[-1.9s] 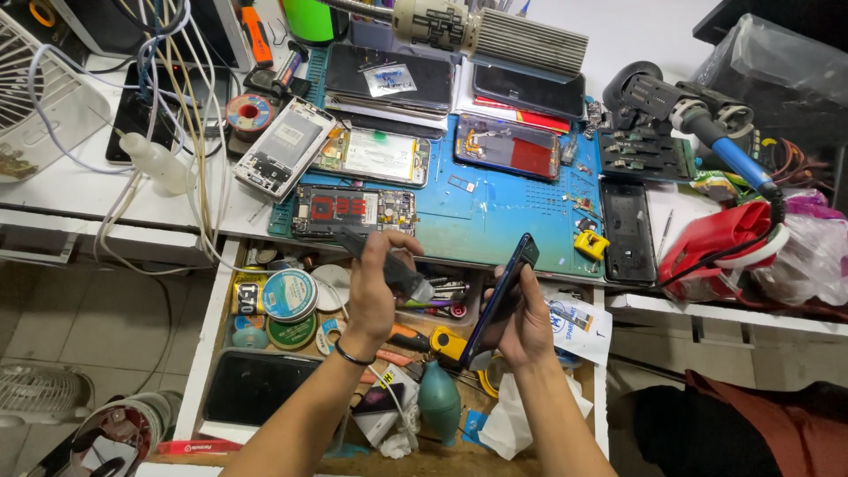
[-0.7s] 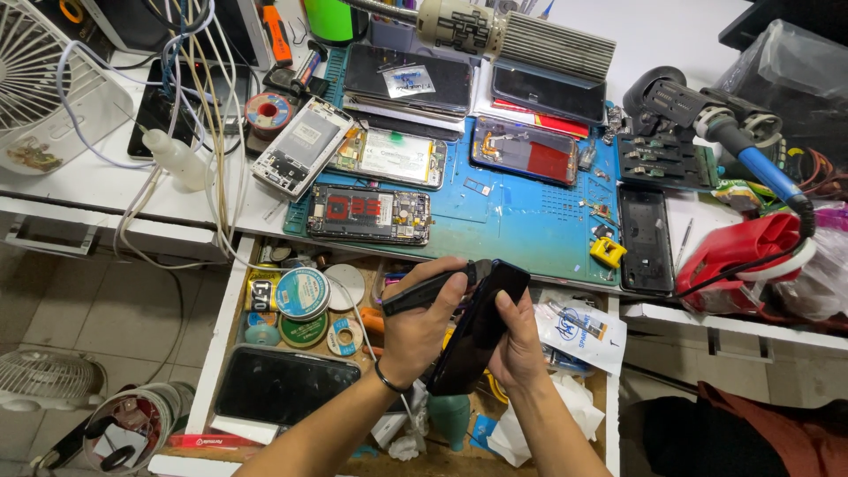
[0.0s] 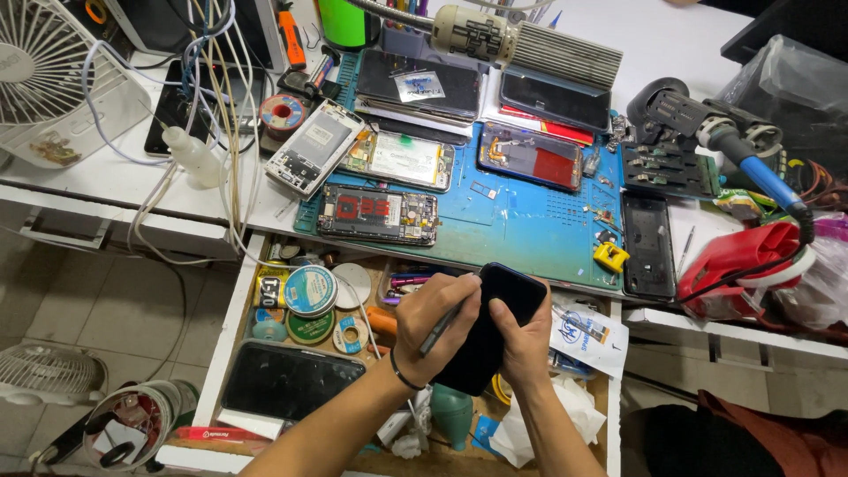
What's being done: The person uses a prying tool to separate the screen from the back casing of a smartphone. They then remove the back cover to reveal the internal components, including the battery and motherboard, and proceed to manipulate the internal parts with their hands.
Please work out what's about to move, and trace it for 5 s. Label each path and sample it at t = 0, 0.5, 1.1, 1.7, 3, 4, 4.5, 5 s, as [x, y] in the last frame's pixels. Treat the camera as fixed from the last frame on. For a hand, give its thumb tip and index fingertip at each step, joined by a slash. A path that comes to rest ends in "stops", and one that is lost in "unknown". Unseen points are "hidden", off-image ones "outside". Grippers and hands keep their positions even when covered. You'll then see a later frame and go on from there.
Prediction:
smartphone body with screen and battery: [488, 329] [488, 324] [493, 323] [488, 325] [507, 315] [525, 338] [530, 339] [532, 342]
flat dark prying tool: [444, 323] [449, 318] [456, 322] [433, 303] [438, 300] [409, 267] [448, 299] [454, 313]
left hand: [478, 291]/[482, 284] [481, 282]/[483, 281] [485, 284]/[489, 283] [470, 276]/[468, 271] [490, 326]/[448, 319] [383, 219]/[431, 230] [491, 306]/[495, 291] [491, 308]/[501, 301]
right hand: [491, 300]/[516, 284] [487, 295]/[512, 285] [493, 295]/[516, 288] [487, 295]/[510, 287] [494, 328]/[501, 304] [564, 297]/[478, 314] [575, 303]/[491, 316] [575, 299]/[495, 323]

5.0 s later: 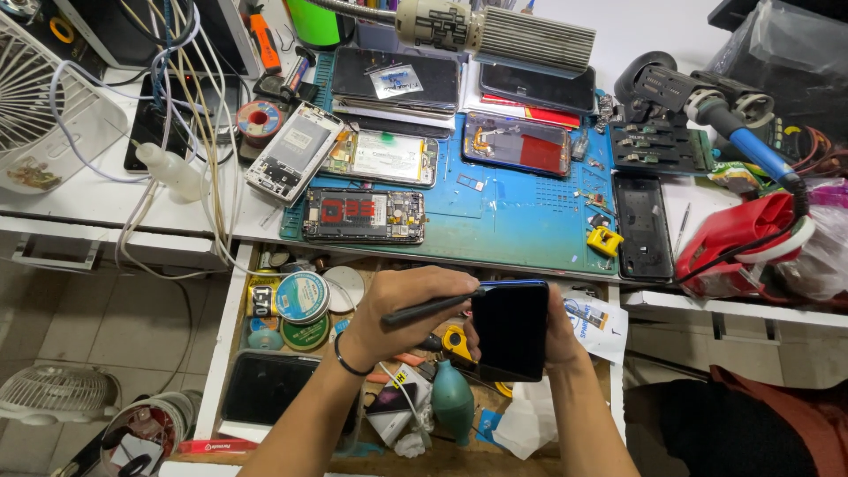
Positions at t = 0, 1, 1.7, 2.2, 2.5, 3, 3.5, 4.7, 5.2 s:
smartphone body with screen and battery: [510, 331] [501, 334] [517, 340] [510, 340] [500, 341] [497, 342] [495, 333] [525, 294] [524, 294]
flat dark prying tool: [429, 307] [435, 308] [443, 344] [426, 328] [418, 289] [419, 290] [398, 312] hidden hidden
left hand: [467, 299]/[476, 291] [467, 294]/[478, 288] [475, 339]/[486, 322] [473, 313]/[480, 304] [463, 289]/[458, 289] [457, 289]/[457, 285] [441, 293]/[442, 283] [506, 362]/[494, 265] [516, 360]/[502, 287]
right hand: [552, 284]/[473, 314] [524, 277]/[462, 316] [543, 289]/[473, 317] [540, 297]/[465, 323] [531, 296]/[457, 323] [526, 289]/[456, 326] [521, 280]/[448, 310] [593, 279]/[510, 246] [581, 276]/[496, 260]

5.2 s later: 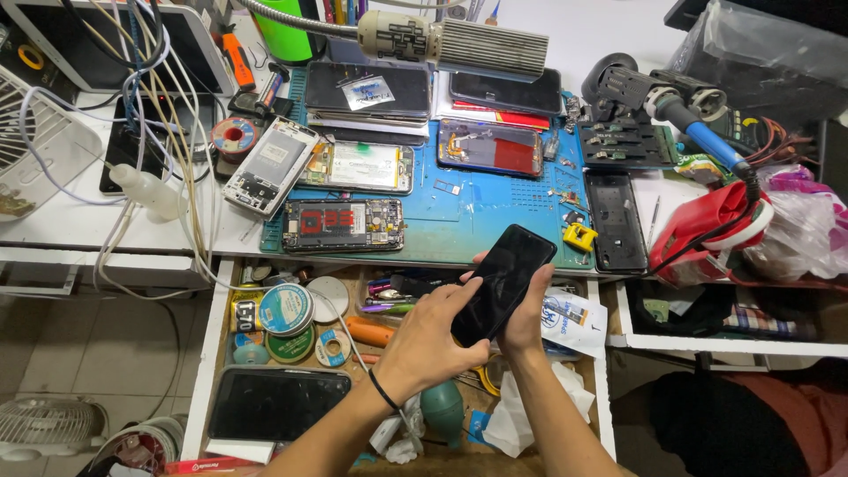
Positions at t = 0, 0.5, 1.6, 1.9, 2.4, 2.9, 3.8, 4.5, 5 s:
smartphone body with screen and battery: [504, 285] [507, 285] [502, 275] [500, 274] [484, 256] [458, 241] [446, 263] [498, 279] [517, 257]
dark blue phone back cover: hidden hidden [563, 274] [564, 275] [580, 279] [580, 273] [463, 235] stops
left hand: [498, 349]/[482, 280] [493, 342]/[485, 283] [470, 319]/[476, 273] [472, 316]/[477, 271] [446, 294]/[473, 268] [403, 278]/[458, 262] [387, 304]/[450, 281] [468, 305]/[490, 310] [428, 255]/[440, 267]
right hand: [556, 264]/[476, 254] [564, 263]/[482, 253] [567, 259]/[486, 256] [568, 257]/[491, 251] [577, 261]/[504, 245] [605, 257]/[541, 230] [532, 265]/[550, 240] [507, 276]/[490, 250] [528, 253]/[533, 220]

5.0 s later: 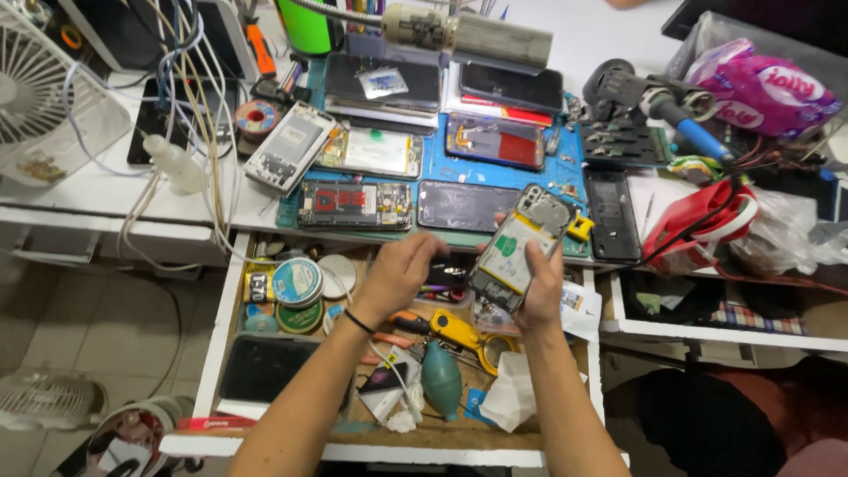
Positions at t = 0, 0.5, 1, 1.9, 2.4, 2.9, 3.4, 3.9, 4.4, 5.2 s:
smartphone body with screen and battery: [521, 248] [519, 254] [501, 257] [540, 243] [540, 243] [536, 247] [543, 249] [542, 246] [532, 252] [532, 254]
left hand: [434, 242]/[445, 255] [426, 300]/[427, 289] [417, 283]/[421, 276] [423, 283]/[434, 278] [430, 303]/[427, 301] [416, 291]/[416, 278] [399, 281]/[411, 276] [422, 289]/[423, 281] [434, 285]/[430, 283] [421, 276]/[433, 266]
right hand: [532, 243]/[537, 213] [529, 258]/[512, 250] [509, 267]/[565, 220] [545, 261]/[538, 258] [549, 253]/[546, 260] [545, 257]/[544, 264] [553, 255]/[552, 260] [554, 255]/[550, 258] [542, 256]/[536, 259] [541, 256]/[532, 253]

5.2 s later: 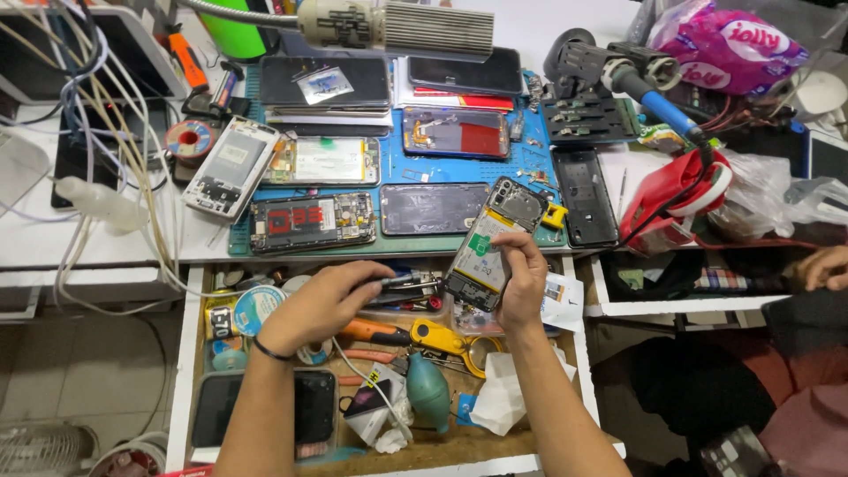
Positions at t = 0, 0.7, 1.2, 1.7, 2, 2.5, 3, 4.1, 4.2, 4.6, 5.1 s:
smartphone body with screen and battery: [496, 244] [408, 291] [412, 290] [413, 292] [405, 297] [406, 301] [414, 292] [415, 291] [416, 291] [417, 292] [422, 283]
slim dark precision screwdriver: [395, 281] [368, 259] [377, 265] hidden hidden hidden [364, 266] [369, 266] [367, 267] [348, 259] [295, 245]
left hand: [378, 284]/[392, 270] [384, 261]/[342, 223] [398, 266]/[380, 243] [403, 281]/[406, 280] [396, 267]/[375, 261] [389, 277]/[374, 274] [392, 267]/[368, 259] [385, 272]/[372, 260] [381, 271]/[365, 263] [364, 262]/[343, 251] [314, 242]/[313, 228]
right hand: [505, 245]/[494, 243] [422, 278]/[424, 264] [424, 279]/[437, 246] [417, 283]/[444, 228] [412, 287]/[442, 220] [411, 291]/[434, 225] [424, 286]/[446, 223] [426, 281]/[444, 221] [428, 279]/[444, 221] [429, 273]/[415, 254] [437, 263]/[436, 287]

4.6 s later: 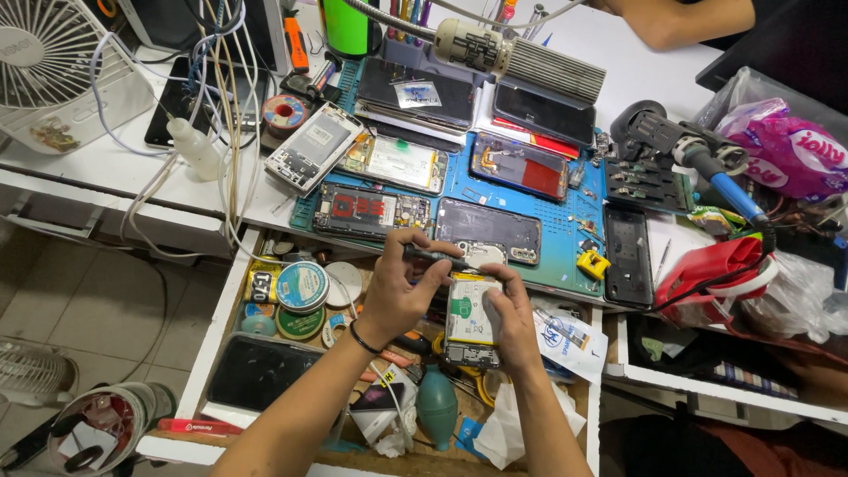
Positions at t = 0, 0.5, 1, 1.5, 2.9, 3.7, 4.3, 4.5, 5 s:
smartphone body with screen and battery: [474, 306] [482, 298] [486, 267] [433, 210] [460, 316] [455, 324] [447, 335] [449, 334] [469, 305]
slim dark precision screwdriver: [432, 257] [387, 232] [391, 232] [394, 233] [404, 253] hidden hidden hidden [395, 248]
left hand: [446, 263]/[430, 248] [406, 233]/[406, 220] [488, 277]/[460, 302] [429, 221]/[418, 257] [419, 251]/[409, 241] [449, 275]/[434, 270] [453, 280]/[441, 278] [456, 280]/[441, 278] [390, 241]/[371, 235]
right hand: [491, 290]/[480, 269] [501, 283]/[494, 305] [544, 279]/[520, 297] [509, 224]/[502, 207] [467, 307]/[444, 300] [461, 309]/[435, 310] [452, 321]/[426, 321] [453, 321]/[427, 322] [479, 299]/[456, 293]

